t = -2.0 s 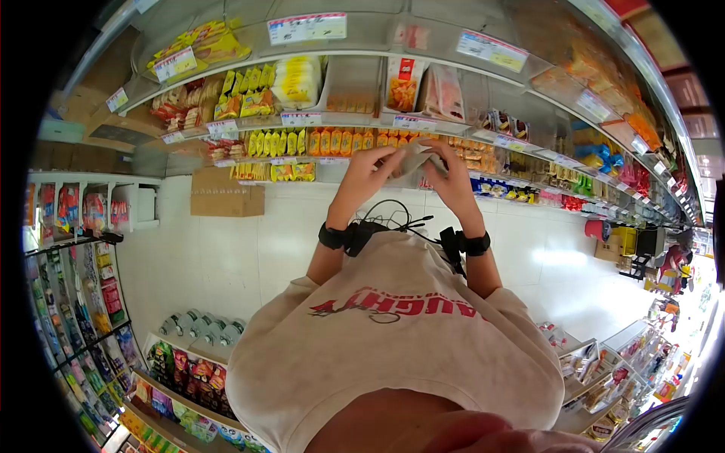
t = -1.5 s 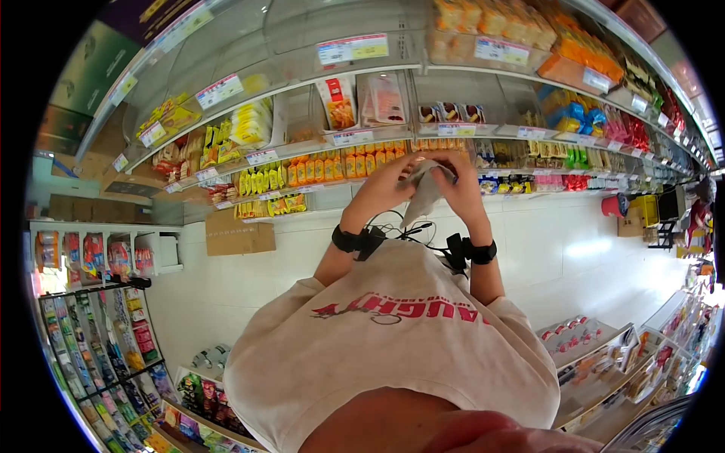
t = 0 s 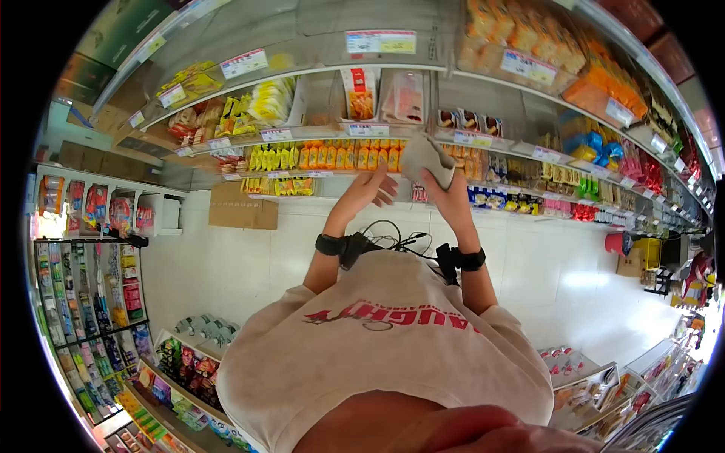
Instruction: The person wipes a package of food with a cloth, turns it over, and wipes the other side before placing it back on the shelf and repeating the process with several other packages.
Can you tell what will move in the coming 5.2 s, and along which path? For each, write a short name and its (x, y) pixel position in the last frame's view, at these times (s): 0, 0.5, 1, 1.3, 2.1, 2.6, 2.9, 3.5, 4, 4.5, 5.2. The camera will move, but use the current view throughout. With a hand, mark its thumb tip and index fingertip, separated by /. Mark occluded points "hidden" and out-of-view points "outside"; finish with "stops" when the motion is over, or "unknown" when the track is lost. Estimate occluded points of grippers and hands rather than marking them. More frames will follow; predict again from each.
grey cleaning cloth: (427, 160) (319, 166) (349, 139) (370, 92) (365, 89) (304, 147) (348, 104) (350, 112) (442, 142) (494, 159) (427, 175)
red and white pouch of orange snacks: (360, 94) (360, 94) (360, 94) (358, 98) (358, 100) (343, 111) (334, 132) (351, 129) (410, 157) (439, 137) (401, 165)
left hand: (387, 170)/(394, 182) (316, 163)/(325, 150) (324, 137)/(327, 129) (335, 96)/(340, 94) (343, 85)/(343, 83) (306, 132)/(306, 110) (301, 125)/(318, 118) (342, 125)/(353, 122) (411, 150)/(414, 145) (424, 155)/(409, 139) (393, 155)/(426, 149)
right hand: (424, 175)/(429, 162) (316, 160)/(324, 144) (352, 146)/(359, 133) (360, 91)/(364, 86) (360, 90)/(365, 82) (317, 150)/(306, 131) (341, 127)/(349, 104) (350, 132)/(347, 105) (454, 142)/(442, 134) (481, 178)/(487, 157) (425, 176)/(427, 150)

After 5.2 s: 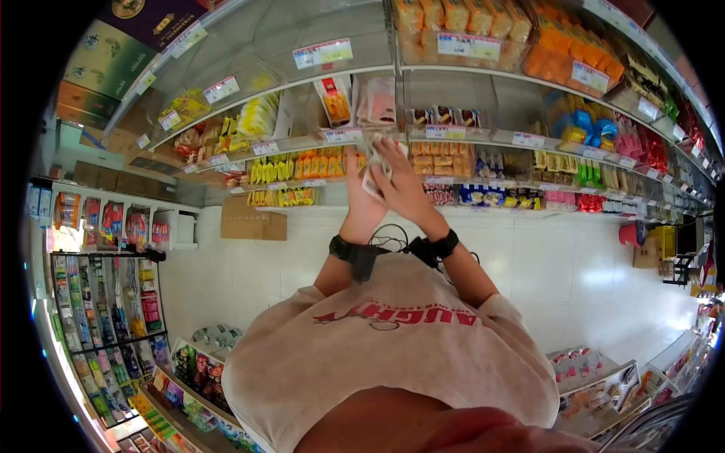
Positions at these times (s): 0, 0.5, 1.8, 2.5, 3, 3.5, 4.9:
grey cleaning cloth: (378, 168) (374, 121) (384, 105) (393, 86) (366, 97) (342, 86) (294, 134)
red and white pouch of orange snacks: (369, 164) (353, 166) (341, 116) (367, 100) (379, 99) stops
red and white pouch of orange snacks: (335, 101) (335, 101) (335, 101) (335, 101) (335, 101) (335, 107) (295, 150)
left hand: (348, 153)/(380, 144) (331, 152)/(347, 146) (326, 121)/(326, 128) (354, 95)/(359, 89) (364, 116)/(366, 112) (325, 90)/(318, 83) (272, 135)/(273, 130)
right hand: (374, 168)/(378, 144) (374, 127)/(377, 120) (366, 108)/(370, 111) (382, 83)/(387, 80) (362, 106)/(370, 96) (332, 86)/(347, 94) (282, 146)/(287, 145)

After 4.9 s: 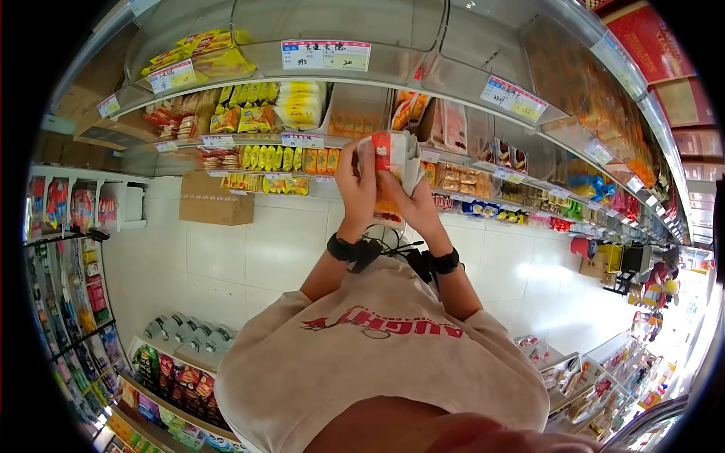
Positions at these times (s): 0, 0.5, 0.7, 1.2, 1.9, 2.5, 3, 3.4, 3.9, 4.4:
grey cleaning cloth: (410, 162) (460, 172) (496, 181) (530, 222) (529, 241) (527, 203) (448, 199) (426, 180) (465, 179) (498, 142)
red and white pouch of orange snacks: (386, 172) (429, 172) (447, 178) (465, 185) (488, 215) (463, 184) (380, 161) (393, 154) (413, 156) (460, 124)
left hand: (372, 151)/(369, 140) (440, 177)/(452, 155) (463, 185)/(473, 178) (492, 188)/(492, 177) (527, 229)/(521, 210) (480, 197)/(481, 192) (373, 164)/(384, 159) (383, 166)/(370, 146) (419, 149)/(422, 155) (470, 136)/(465, 107)
right hand: (390, 173)/(389, 169) (447, 193)/(467, 157) (493, 186)/(513, 156) (520, 236)/(528, 208) (519, 252)/(517, 238) (514, 217)/(527, 198) (448, 206)/(444, 191) (412, 188)/(416, 178) (454, 177)/(453, 168) (493, 150)/(511, 134)

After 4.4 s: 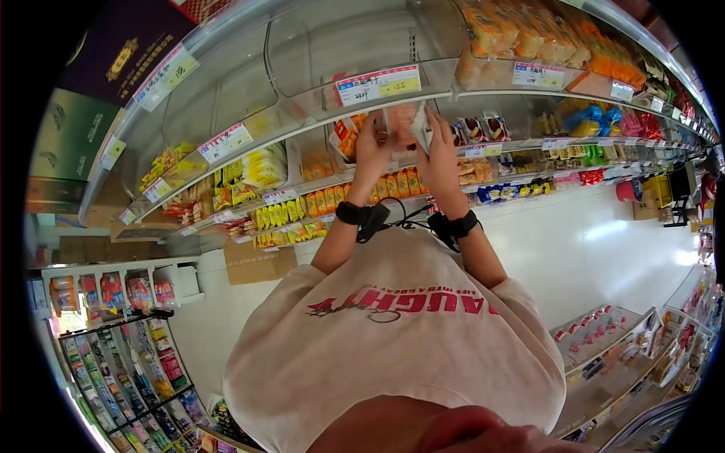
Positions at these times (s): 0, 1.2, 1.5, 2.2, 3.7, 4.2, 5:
grey cleaning cloth: (421, 127) (384, 125) (350, 145) (315, 196) (487, 184) (491, 203) (407, 207)
red and white pouch of orange snacks: (346, 138) (354, 143) (342, 180) (319, 181) (456, 204) (457, 203) (372, 181)
left hand: (398, 135)/(384, 109) (346, 147)/(342, 141) (314, 155)/(315, 157) (307, 198)/(325, 186) (459, 200)/(464, 201) (466, 205)/(457, 216) (354, 195)/(377, 190)
right hand: (422, 136)/(430, 112) (373, 126)/(372, 124) (334, 154)/(335, 149) (315, 213)/(313, 193) (487, 192)/(479, 187) (482, 211)/(474, 204) (406, 220)/(402, 207)

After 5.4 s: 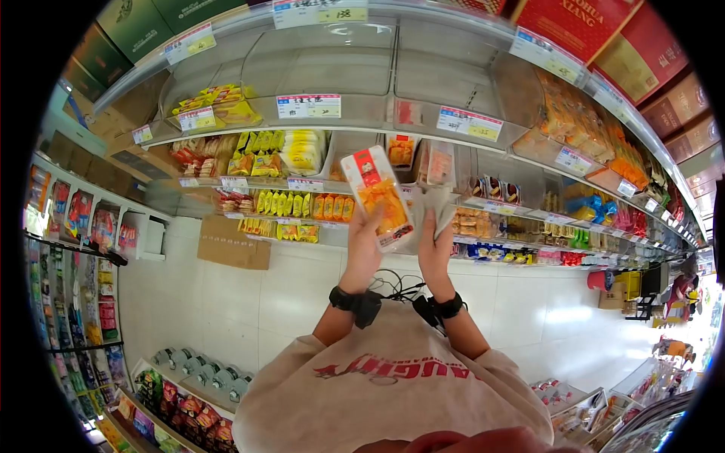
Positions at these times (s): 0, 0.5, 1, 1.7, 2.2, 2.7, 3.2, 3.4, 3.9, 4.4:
grey cleaning cloth: (435, 208) (415, 205) (479, 182) (430, 166) (429, 149) (439, 152) (406, 162) (383, 179) (346, 193) (355, 231)
red and white pouch of orange snacks: (378, 198) (394, 184) (424, 178) (443, 162) stops
red and white pouch of orange snacks: (400, 151) (400, 151) (400, 151) (400, 151) (397, 152) (390, 157) (378, 179) (363, 202) (347, 212) (347, 194)
left hand: (378, 206)/(381, 192) (373, 200)/(371, 181) (420, 188)/(419, 181) (421, 148)/(420, 144) (409, 141)/(402, 126) (400, 149)/(392, 144) (383, 156)/(379, 154) (359, 175)/(349, 166) (323, 199)/(352, 190) (330, 197)/(349, 182)
right hand: (421, 217)/(419, 211) (398, 217)/(399, 221) (466, 186)/(468, 180) (439, 175)/(441, 164) (425, 139)/(424, 135) (432, 148)/(431, 142) (395, 176)/(396, 162) (375, 194)/(376, 189) (340, 218)/(344, 192) (362, 248)/(359, 221)

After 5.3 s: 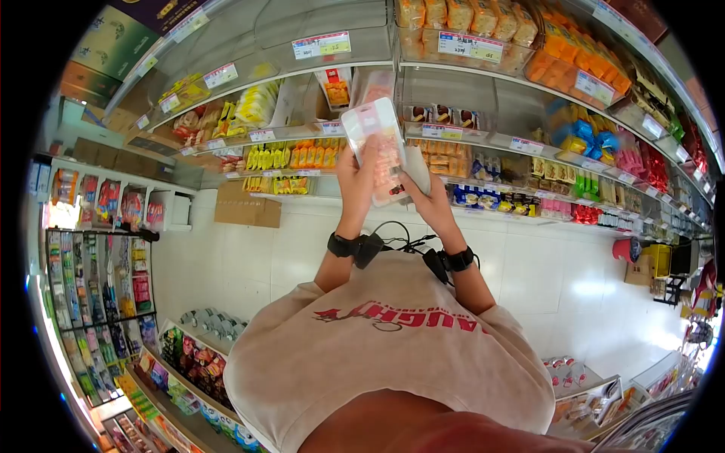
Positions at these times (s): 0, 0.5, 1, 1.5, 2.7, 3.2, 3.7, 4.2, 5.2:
grey cleaning cloth: (417, 170) (421, 176) (391, 150) (334, 124) (395, 142) (418, 122) (306, 137) (335, 125) (356, 75)
red and white pouch of orange snacks: (378, 151) (383, 158) (361, 120) (316, 108) (386, 143) (373, 148) (299, 120) (343, 95) (378, 94)
left hand: (375, 140)/(378, 138) (381, 149)/(383, 145) (342, 141)/(316, 115) (305, 132)/(328, 124) (385, 173)/(386, 143) (357, 168)/(367, 157) (290, 123)/(310, 119) (334, 101)/(346, 104) (324, 77)/(321, 66)
right hand: (403, 176)/(402, 175) (407, 184)/(403, 183) (375, 165)/(378, 150) (322, 141)/(334, 124) (381, 150)/(385, 146) (401, 122)/(404, 122) (300, 151)/(309, 125) (328, 137)/(340, 110) (345, 73)/(352, 84)

